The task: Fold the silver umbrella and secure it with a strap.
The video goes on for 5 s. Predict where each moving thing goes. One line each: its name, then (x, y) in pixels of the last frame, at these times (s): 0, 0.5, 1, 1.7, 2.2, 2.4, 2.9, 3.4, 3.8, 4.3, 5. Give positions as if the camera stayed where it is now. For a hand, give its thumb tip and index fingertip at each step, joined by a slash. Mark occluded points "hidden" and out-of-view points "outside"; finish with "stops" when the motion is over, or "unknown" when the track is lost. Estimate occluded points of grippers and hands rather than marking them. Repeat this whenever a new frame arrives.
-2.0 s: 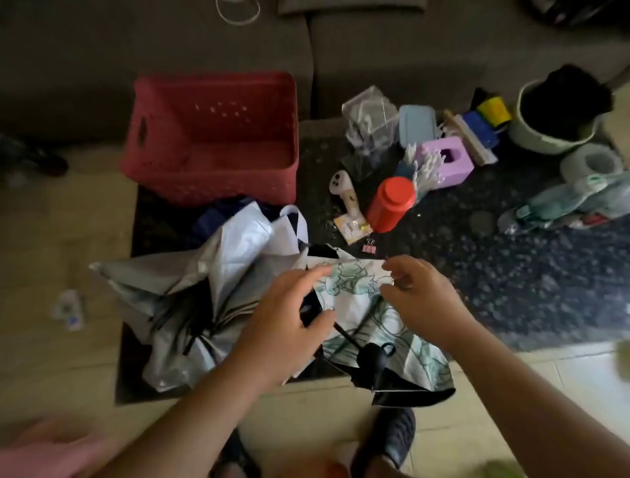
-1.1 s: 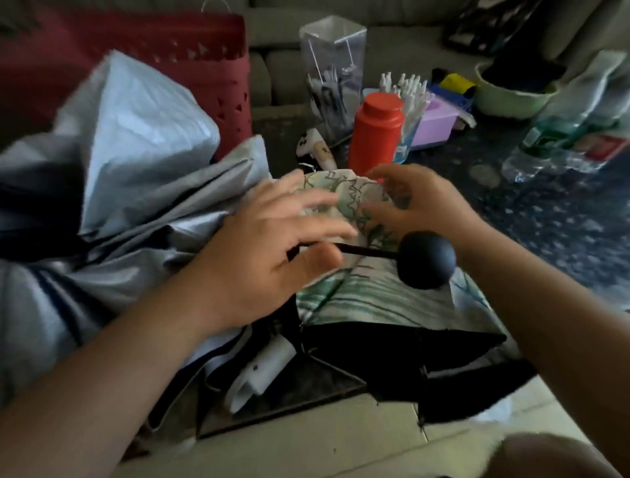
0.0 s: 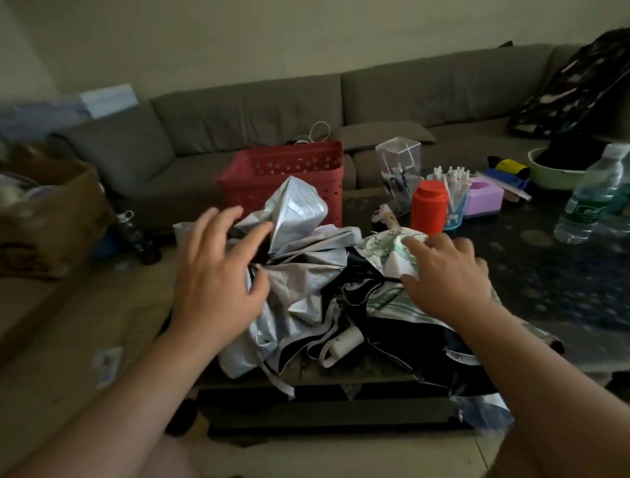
silver folding umbrella: (271, 266) (271, 266) (229, 282) (311, 96) (372, 137) (417, 85) (356, 143) (341, 170) (295, 158) (320, 176) (352, 200)
left hand: (259, 266)/(261, 226) (261, 290)/(242, 240) (256, 293)/(256, 259) (249, 236)/(237, 175) (364, 191)/(359, 129) (387, 196)/(404, 137) (327, 165)/(240, 117) (350, 199)/(341, 143) (292, 204)/(272, 161) unknown
right hand: (403, 276)/(404, 242) (283, 253)/(273, 274) (242, 282)/(232, 299) (314, 160)/(313, 153) (388, 179)/(386, 186) (408, 155)/(409, 163) (380, 212)/(367, 170) (361, 228)/(353, 179) (301, 257)/(294, 225) unknown

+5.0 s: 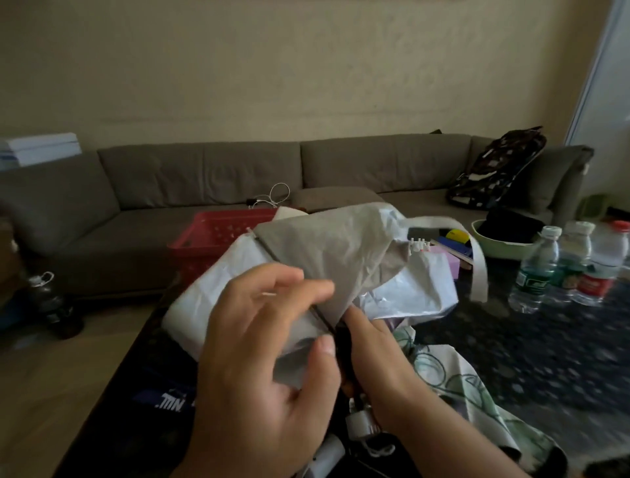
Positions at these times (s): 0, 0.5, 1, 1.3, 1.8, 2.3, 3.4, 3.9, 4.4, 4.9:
silver folding umbrella: (325, 276) (335, 264) (342, 273) (355, 268) (363, 268) (310, 266) (274, 267) (354, 276) (381, 262) (360, 251)
left hand: (325, 338)/(331, 290) (285, 290)/(274, 249) (290, 320)/(270, 273) (254, 285)/(260, 265) (169, 317)/(177, 256) (309, 304)/(256, 254) (304, 330)/(273, 241) (307, 321)/(316, 292) (303, 308)/(318, 291) (296, 304)/(292, 272)
right hand: (335, 311)/(324, 342) (330, 308)/(336, 344) (351, 309)/(352, 337) (369, 297)/(370, 318) (368, 301)/(376, 320) (333, 309)/(320, 342) (291, 302)/(306, 269) (359, 281)/(347, 276) (394, 263)/(362, 255) (378, 245)/(345, 243)

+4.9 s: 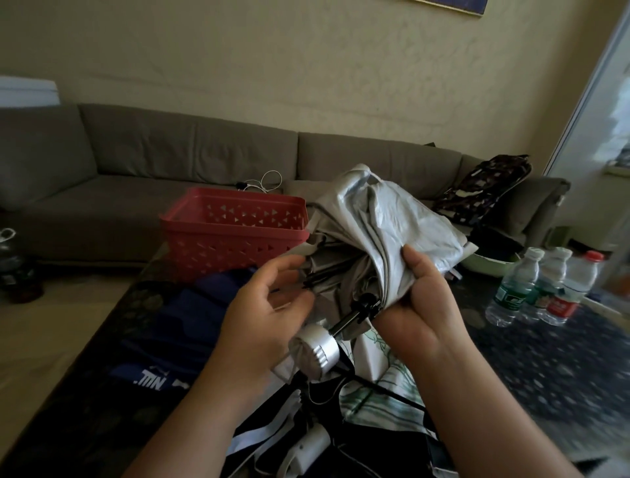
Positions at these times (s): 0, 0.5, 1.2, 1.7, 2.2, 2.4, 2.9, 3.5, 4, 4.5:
silver folding umbrella: (379, 246) (351, 233) (306, 258) (329, 263) (326, 274) (329, 271) (350, 270) (392, 233) (401, 218) (410, 220)
left hand: (308, 291)/(308, 259) (297, 286)/(297, 270) (351, 337)/(352, 311) (316, 291)/(321, 270) (350, 329)/(353, 313) (328, 330)/(336, 316) (341, 326)/(353, 317) (397, 361)/(385, 328) (369, 337)/(354, 307) (361, 326)/(353, 277)
right hand: (396, 242)/(362, 236) (369, 232)/(334, 234) (344, 266)/(351, 241) (341, 270)/(356, 253) (343, 275)/(358, 256) (342, 280)/(357, 257) (364, 285)/(377, 261) (385, 259)/(416, 227) (386, 249)/(421, 220) (388, 247)/(427, 217)

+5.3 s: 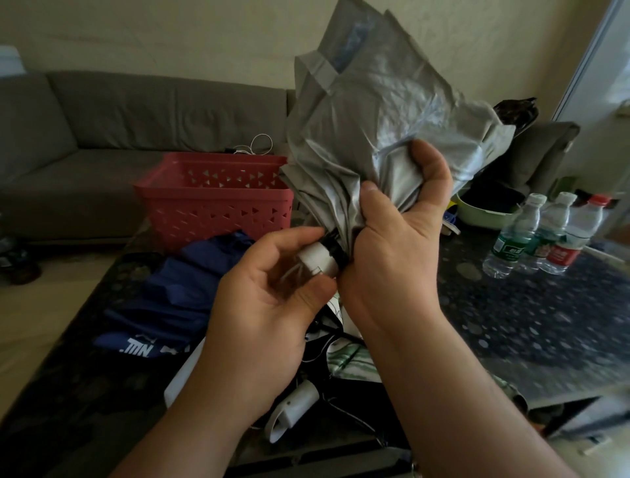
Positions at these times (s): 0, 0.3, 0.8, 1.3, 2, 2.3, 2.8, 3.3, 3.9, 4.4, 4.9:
silver folding umbrella: (379, 133) (367, 151) (363, 161) (365, 176) (313, 213) (311, 220) (273, 250) (265, 241) (242, 273) (247, 302) (264, 310)
left hand: (345, 282)/(331, 239) (343, 277)/(330, 244) (326, 291)/(320, 249) (318, 289)/(319, 251) (294, 263)/(212, 191) (266, 274)/(196, 171) (187, 221)/(139, 209) (247, 235)/(238, 232) (237, 247)/(217, 212) (245, 263)/(265, 259) (286, 290)/(274, 244)
right hand: (360, 188)/(400, 143) (350, 206)/(386, 163) (341, 215)/(375, 173) (343, 220)/(373, 185) (336, 228)/(393, 186) (348, 253)/(366, 209) (300, 287)/(306, 269) (269, 307)/(279, 277) (308, 213)/(301, 198) (284, 252)/(289, 266) (263, 267)/(287, 202)

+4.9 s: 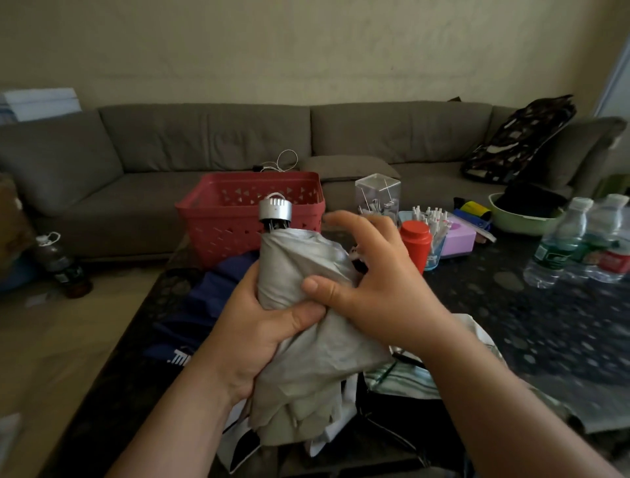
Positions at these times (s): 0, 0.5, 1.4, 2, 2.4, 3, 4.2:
silver folding umbrella: (305, 325) (327, 348) (311, 305) (291, 303) (288, 306) (314, 317) (317, 340)
left hand: (326, 306)/(311, 261) (353, 323)/(340, 257) (313, 294)/(306, 235) (319, 315)/(275, 219) (300, 307)/(263, 209) (338, 338)/(312, 228) (347, 353)/(318, 254)
right hand: (303, 284)/(323, 220) (322, 288)/(310, 267) (352, 242)/(354, 241) (331, 271)/(354, 295) (347, 261)/(360, 287) (345, 259)/(339, 252) (330, 285)/(334, 295)

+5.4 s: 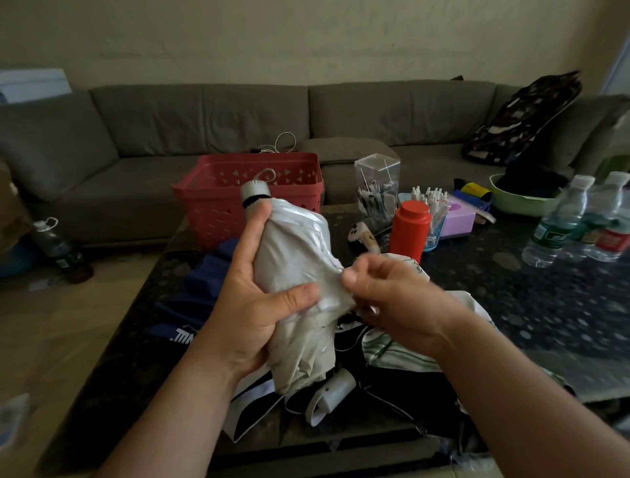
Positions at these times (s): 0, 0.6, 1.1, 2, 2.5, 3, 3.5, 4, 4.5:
silver folding umbrella: (298, 286) (323, 308) (338, 315) (347, 310) (338, 284) (327, 278) (332, 273) (344, 299) (295, 255)
left hand: (326, 296)/(274, 201) (358, 325)/(323, 214) (368, 340)/(337, 223) (370, 311)/(343, 219) (351, 289)/(317, 205) (346, 297)/(303, 202) (358, 313)/(326, 200) (372, 339)/(349, 222) (321, 259)/(256, 189)
right hand: (339, 278)/(363, 284) (339, 262)/(343, 267) (327, 248)/(328, 220) (336, 245)/(363, 256) (367, 238)/(375, 253) (359, 249)/(363, 278) (367, 247)/(363, 224) (370, 256)/(378, 253) (336, 280)/(351, 292)

